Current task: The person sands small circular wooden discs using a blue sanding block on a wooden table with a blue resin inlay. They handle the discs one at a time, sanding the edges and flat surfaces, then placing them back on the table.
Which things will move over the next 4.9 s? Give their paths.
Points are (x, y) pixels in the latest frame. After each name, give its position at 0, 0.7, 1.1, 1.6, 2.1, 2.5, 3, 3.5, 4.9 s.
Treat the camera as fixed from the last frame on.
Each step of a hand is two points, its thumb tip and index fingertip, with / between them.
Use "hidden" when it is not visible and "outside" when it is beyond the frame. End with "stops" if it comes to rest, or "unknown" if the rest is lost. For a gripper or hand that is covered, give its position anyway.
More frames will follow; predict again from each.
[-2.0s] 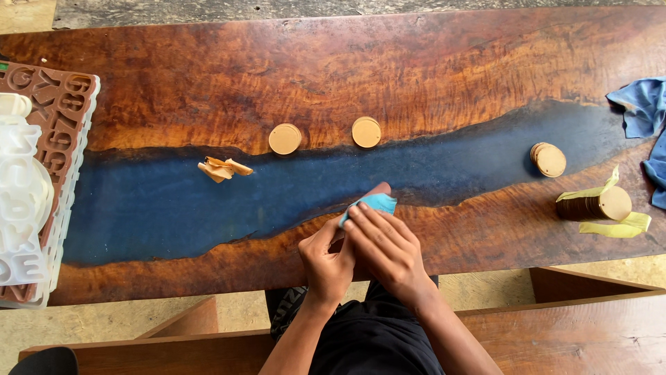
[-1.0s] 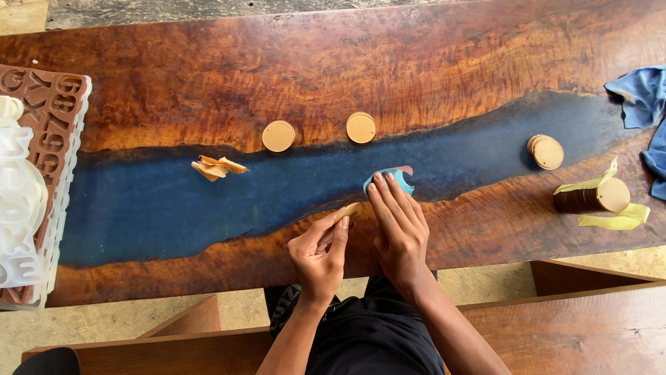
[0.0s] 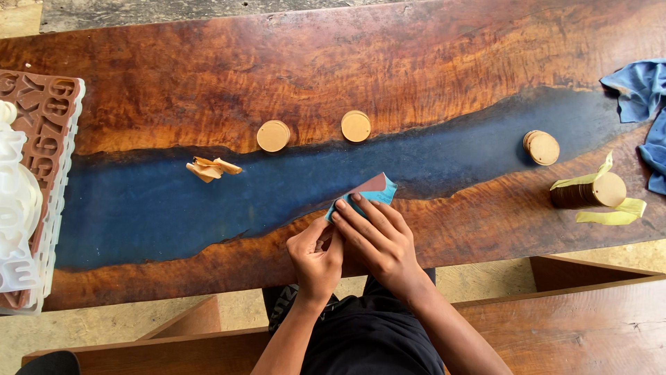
folded blue sandpaper: (363, 197) (369, 189) (369, 190) (386, 180) (374, 181) (387, 182) (367, 184) (367, 187) (384, 182)
left hand: (340, 221)/(344, 217) (340, 216)/(342, 206) (342, 217)/(342, 206) (342, 217)/(342, 206) (345, 217)/(348, 206) (343, 214)/(339, 211) (349, 216)/(341, 226) (348, 217)/(338, 231) (339, 215)/(326, 197)
right hand: (348, 235)/(332, 218) (359, 220)/(340, 203) (366, 221)/(345, 205) (382, 204)/(363, 186) (364, 209)/(350, 189) (384, 205)/(367, 191) (361, 212)/(343, 194) (355, 217)/(336, 204) (380, 206)/(363, 191)

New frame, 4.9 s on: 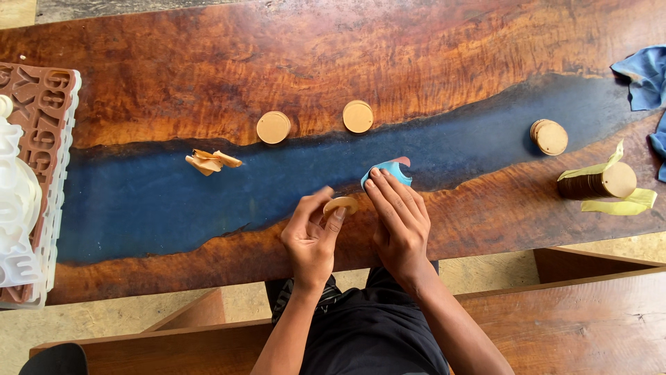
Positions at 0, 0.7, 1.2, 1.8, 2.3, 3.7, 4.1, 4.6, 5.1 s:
folded blue sandpaper: (386, 174) (378, 178) (378, 175) (376, 176) (378, 175) (366, 185) (364, 193) (380, 180) (369, 188)
left hand: (340, 208)/(327, 190) (347, 209)/(334, 211) (350, 216)/(336, 227) (349, 216)/(332, 232) (348, 217)/(333, 234) (345, 212)/(334, 206) (346, 210)/(337, 210) (338, 207)/(328, 189) (344, 209)/(339, 204)
right hand: (382, 199)/(364, 184) (369, 206)/(353, 191) (381, 201)/(356, 185) (375, 203)/(353, 190) (378, 201)/(355, 186) (354, 215)/(337, 200) (351, 226)/(334, 216) (375, 205)/(356, 187) (352, 221)/(337, 209)

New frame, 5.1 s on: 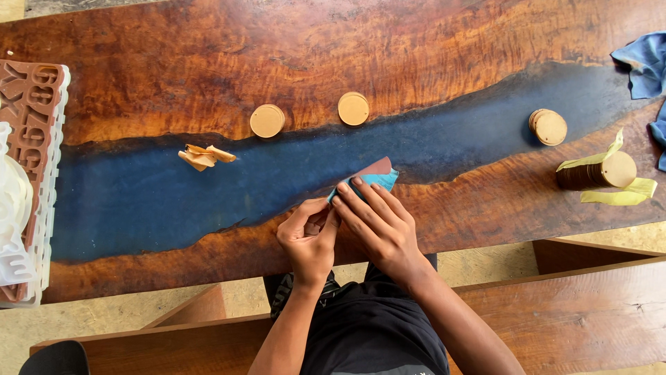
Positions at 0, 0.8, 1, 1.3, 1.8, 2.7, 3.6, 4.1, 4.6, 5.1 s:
folded blue sandpaper: (365, 181) (374, 167) (375, 171) (363, 171) (358, 180) (376, 171) (357, 184) (359, 183) (374, 171) (360, 179)
left hand: (341, 204)/(335, 198) (344, 208)/(337, 207) (342, 205)/(332, 212) (345, 209)/(336, 222) (339, 204)/(335, 222) (342, 205)/(332, 224) (337, 206)/(329, 225) (340, 204)/(330, 221) (326, 206)/(297, 181) (339, 202)/(332, 199)
right hand: (348, 215)/(332, 203) (371, 194)/(351, 176) (365, 202)/(350, 185) (354, 202)/(338, 182) (350, 215)/(332, 200) (368, 199)/(352, 182) (346, 218)/(329, 208) (352, 217)/(330, 205) (372, 195)/(352, 182) (349, 211)/(331, 198)

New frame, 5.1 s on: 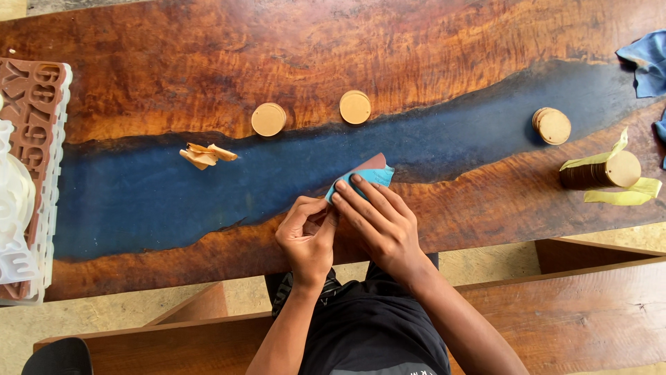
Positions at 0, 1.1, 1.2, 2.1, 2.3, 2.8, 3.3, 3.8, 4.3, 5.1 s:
folded blue sandpaper: (361, 179) (357, 179) (370, 167) (365, 183) (360, 178) (355, 184) (358, 180) (356, 184) (372, 171) (359, 182)
left hand: (341, 202)/(334, 199) (339, 202)/(332, 210) (342, 204)/(334, 209) (336, 203)/(328, 190) (337, 202)/(328, 195) (332, 205)/(327, 213) (340, 204)/(332, 207) (335, 198)/(347, 183) (350, 202)/(345, 177) (336, 197)/(338, 184)
right hand: (350, 212)/(333, 198) (349, 210)/(329, 197) (366, 192)/(346, 178) (359, 214)/(341, 201) (349, 207)/(332, 193) (346, 214)/(325, 203) (351, 209)/(332, 194) (359, 216)/(332, 201) (370, 196)/(354, 179) (350, 218)/(329, 201)

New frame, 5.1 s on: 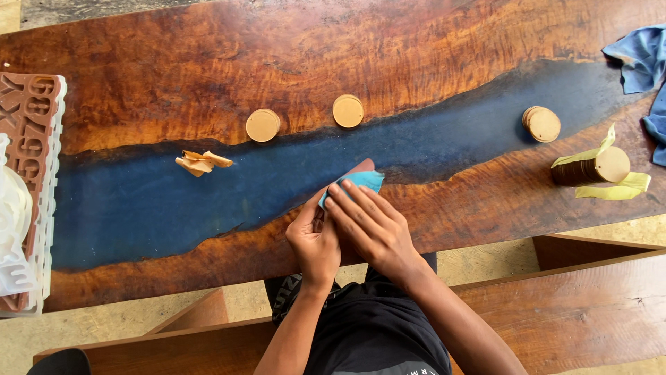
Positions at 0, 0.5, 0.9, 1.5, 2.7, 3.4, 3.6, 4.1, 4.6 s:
folded blue sandpaper: (353, 183) (356, 183) (363, 181) (366, 182) (364, 181) (381, 168) (364, 181) (362, 177) (359, 185)
left hand: (331, 199)/(333, 186) (335, 205)/(328, 212) (343, 206)/(331, 221) (340, 202)/(337, 194) (337, 205)/(330, 195) (342, 203)/(325, 212) (341, 202)/(322, 197) (332, 198)/(328, 186) (339, 206)/(325, 208)
right hand: (344, 219)/(324, 203) (348, 218)/(327, 205) (354, 212)/(334, 199) (357, 213)/(337, 202) (349, 218)/(333, 203) (372, 194)/(358, 176) (347, 209)/(329, 198) (347, 207)/(330, 192) (345, 220)/(327, 205)

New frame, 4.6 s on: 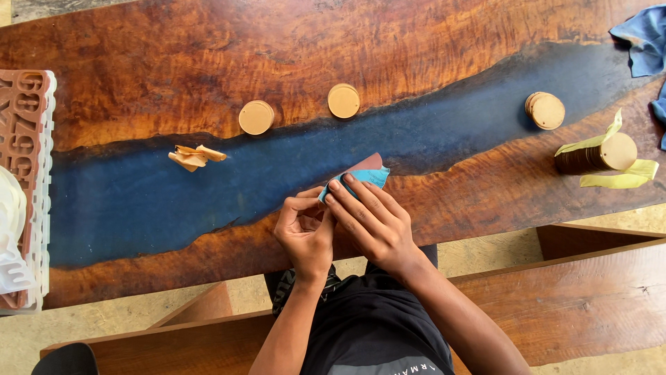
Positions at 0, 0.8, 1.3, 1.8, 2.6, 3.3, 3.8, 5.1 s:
round wooden disc: (320, 195) (324, 195) (337, 202) (329, 194) (318, 182) (318, 181) (313, 186) (259, 118)
folded blue sandpaper: (356, 178) (358, 181) (369, 162) (351, 173) (343, 173) (373, 166) (389, 158) (391, 156)
left hand: (337, 200)/(323, 202) (335, 196)/(325, 189) (345, 206)/(329, 199) (298, 191)/(317, 169) (287, 188)/(313, 163) (315, 191)/(311, 162) (301, 177)/(306, 163) (281, 113)/(265, 88)
right hand: (342, 214)/(323, 199) (344, 214)/(326, 203) (360, 189)/(347, 170) (335, 207)/(318, 192) (338, 211)/(314, 198) (358, 194)/(341, 183) (383, 186)/(362, 167) (383, 183)/(364, 169)

